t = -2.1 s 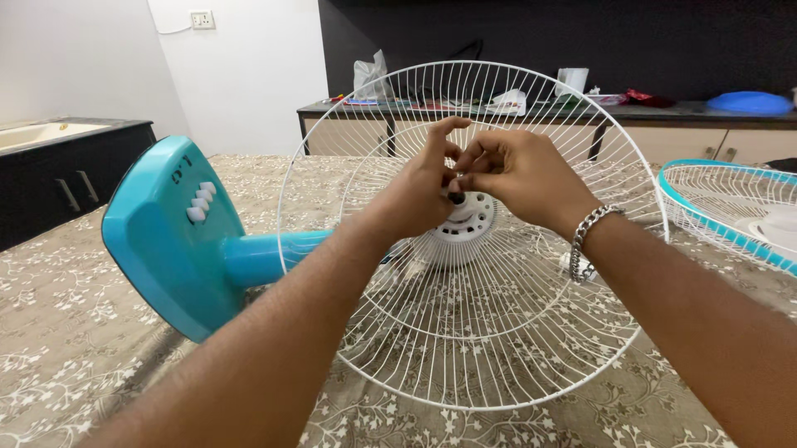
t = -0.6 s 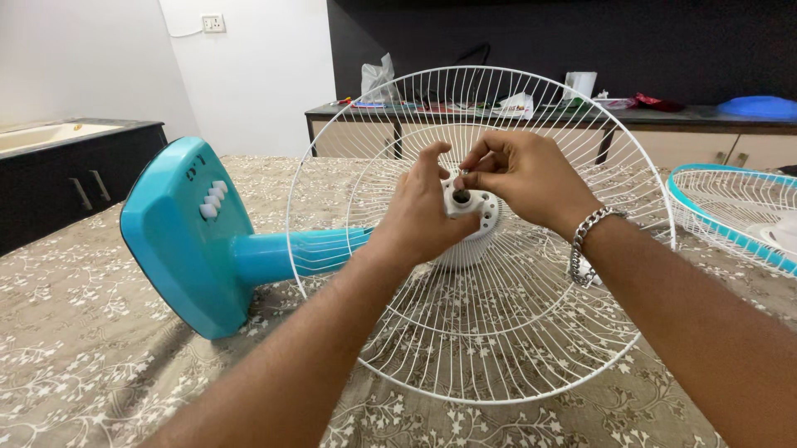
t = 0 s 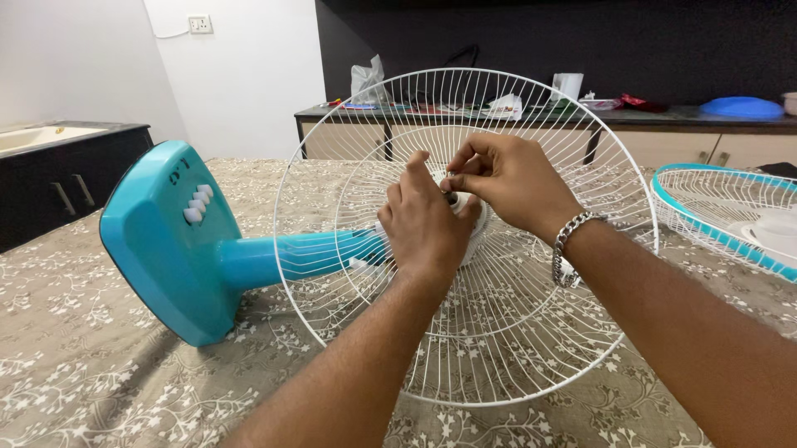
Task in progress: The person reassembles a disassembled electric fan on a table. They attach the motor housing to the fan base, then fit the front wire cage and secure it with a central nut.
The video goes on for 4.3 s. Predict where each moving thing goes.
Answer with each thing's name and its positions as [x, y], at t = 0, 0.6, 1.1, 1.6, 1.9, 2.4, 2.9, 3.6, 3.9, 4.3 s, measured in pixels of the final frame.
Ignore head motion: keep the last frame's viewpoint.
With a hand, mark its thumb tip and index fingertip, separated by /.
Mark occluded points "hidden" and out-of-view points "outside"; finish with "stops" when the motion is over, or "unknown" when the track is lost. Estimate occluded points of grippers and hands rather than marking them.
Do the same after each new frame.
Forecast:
left hand: [475, 205]/[420, 159] [462, 223]/[445, 154] [470, 231]/[441, 188] [462, 225]/[451, 192] [448, 230]/[455, 195] [465, 220]/[419, 187] [470, 202]/[424, 181] [474, 206]/[421, 186] [478, 211]/[429, 182] [466, 226]/[453, 167]

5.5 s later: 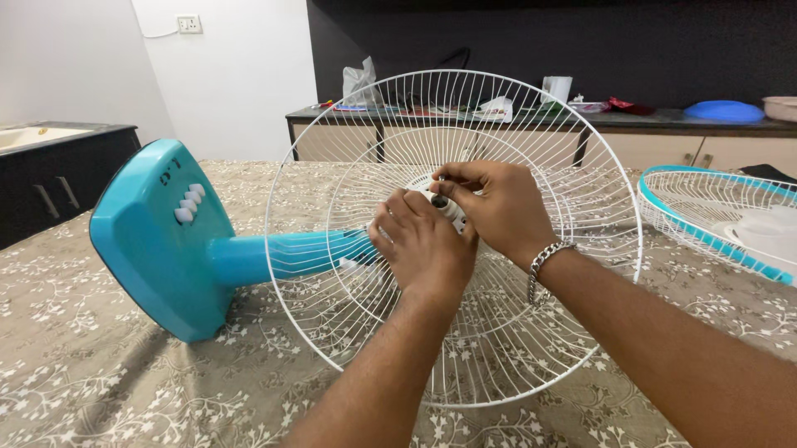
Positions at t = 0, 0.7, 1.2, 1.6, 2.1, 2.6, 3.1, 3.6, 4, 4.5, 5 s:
left hand: [471, 220]/[408, 196] [296, 175]/[287, 179] [288, 176]/[290, 191] [282, 179]/[280, 192] [415, 234]/[415, 184] [436, 249]/[439, 200] [435, 234]/[430, 202] [442, 227]/[424, 197] [448, 227]/[427, 197] [451, 231]/[436, 191] [452, 227]/[429, 184]
right hand: [440, 190]/[441, 177] [442, 202]/[448, 192] [475, 189]/[470, 183] [556, 173]/[595, 148] [577, 166]/[592, 146] [438, 214]/[430, 193] [438, 198]/[437, 189] [436, 191]/[436, 186] stops

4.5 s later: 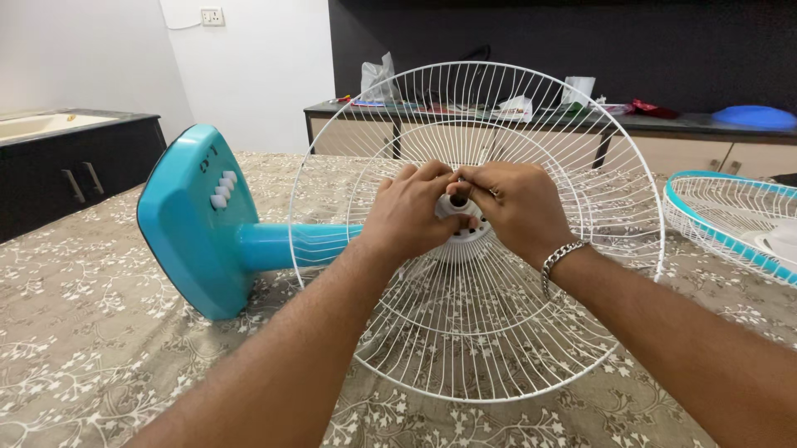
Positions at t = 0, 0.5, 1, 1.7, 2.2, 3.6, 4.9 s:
left hand: [472, 228]/[457, 188] [473, 224]/[450, 180] [465, 234]/[461, 193] [474, 211]/[448, 179] [472, 219]/[453, 185] [463, 227]/[456, 190] [466, 218]/[458, 191]
right hand: [458, 187]/[459, 183] [456, 188]/[457, 183] [457, 194]/[453, 185] [456, 184]/[454, 177] [453, 187]/[456, 179] [581, 146]/[582, 151] [586, 148]/[586, 156]

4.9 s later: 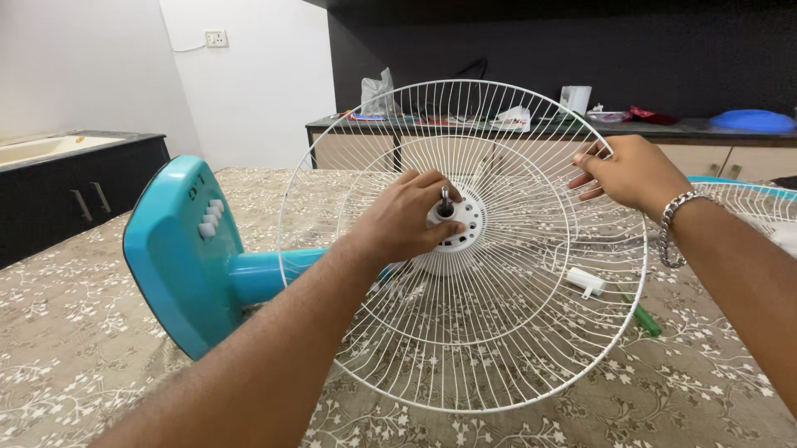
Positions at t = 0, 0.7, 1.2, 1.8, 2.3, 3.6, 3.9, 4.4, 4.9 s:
left hand: [462, 230]/[455, 204] [468, 236]/[461, 207] [477, 234]/[456, 200] [462, 245]/[452, 203] [469, 242]/[445, 204] [479, 232]/[445, 199] [473, 230]/[446, 197] [459, 236]/[468, 197] [459, 229]/[447, 165]
right hand: [579, 160]/[580, 167] [577, 159]/[580, 166] [563, 143]/[565, 152] [510, 142]/[529, 117] [453, 215]/[449, 200] [582, 157]/[594, 167] [577, 151]/[584, 158] [570, 147]/[579, 159] [569, 148]/[576, 160]

